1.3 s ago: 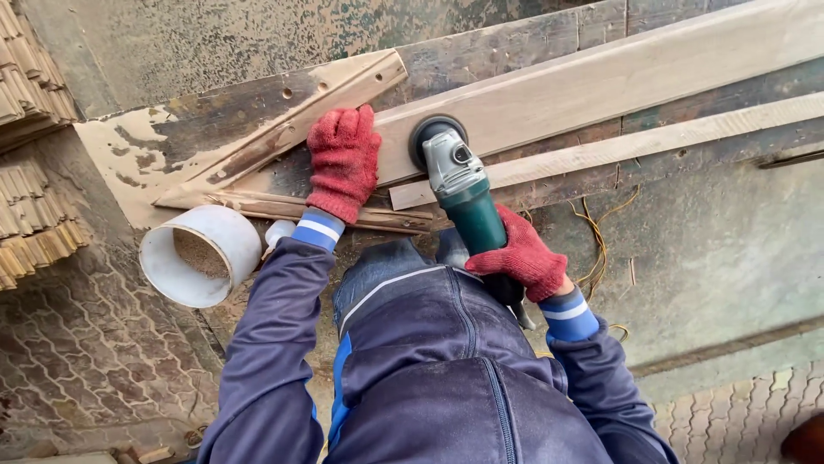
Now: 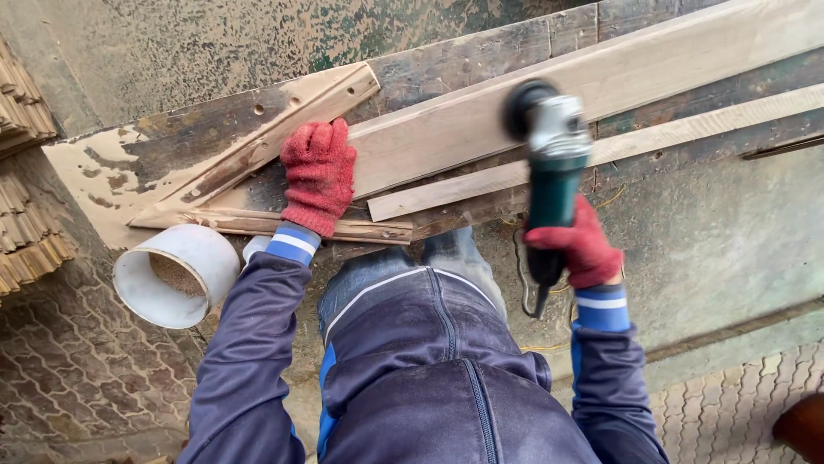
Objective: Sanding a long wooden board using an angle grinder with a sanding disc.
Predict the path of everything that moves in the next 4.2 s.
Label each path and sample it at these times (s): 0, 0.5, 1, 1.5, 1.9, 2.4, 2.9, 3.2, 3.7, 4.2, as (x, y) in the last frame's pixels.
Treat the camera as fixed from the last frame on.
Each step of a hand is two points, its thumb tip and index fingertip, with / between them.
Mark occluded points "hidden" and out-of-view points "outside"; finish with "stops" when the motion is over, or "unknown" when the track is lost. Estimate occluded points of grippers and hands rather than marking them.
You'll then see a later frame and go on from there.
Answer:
green and silver angle grinder: (554, 183) (645, 144) (458, 204) (574, 174) (476, 202) (708, 208) (746, 249) (771, 232) (607, 216) (504, 197)
long wide wooden board: (605, 77) (600, 85) (609, 75) (608, 75) (618, 79) (608, 91) (613, 80) (678, 55) (632, 72) (632, 72)
left hand: (353, 150)/(345, 122) (347, 148)/(341, 119) (355, 146)/(348, 114) (351, 145)/(344, 118) (356, 144)/(352, 128) (377, 133)/(377, 115) (618, 63)/(603, 35) (593, 50)/(592, 9) (343, 178)/(324, 160) (349, 174)/(328, 151)
right hand: (523, 244)/(536, 201) (618, 197)/(624, 163) (455, 271)/(461, 210) (537, 230)/(556, 190) (473, 273)/(477, 216) (653, 252)/(672, 222) (705, 289)/(708, 255) (726, 289)/(724, 233) (595, 272)/(577, 205) (474, 240)/(488, 189)

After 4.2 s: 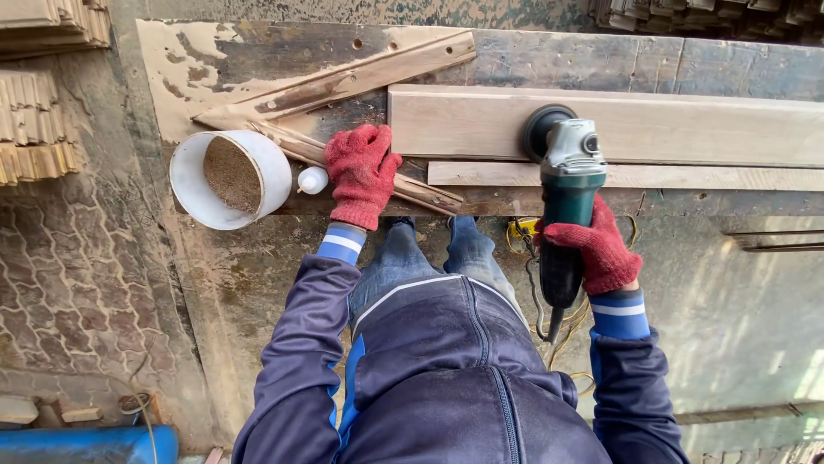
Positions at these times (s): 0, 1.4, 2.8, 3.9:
green and silver angle grinder: (568, 206) (618, 211) (727, 217) (746, 203)
left hand: (403, 159)/(392, 131) (409, 157)/(395, 131) (413, 167)/(408, 142) (403, 171)/(398, 147)
right hand: (532, 240)/(549, 198) (587, 236)/(600, 207) (715, 238)/(705, 208) (737, 226)/(720, 192)

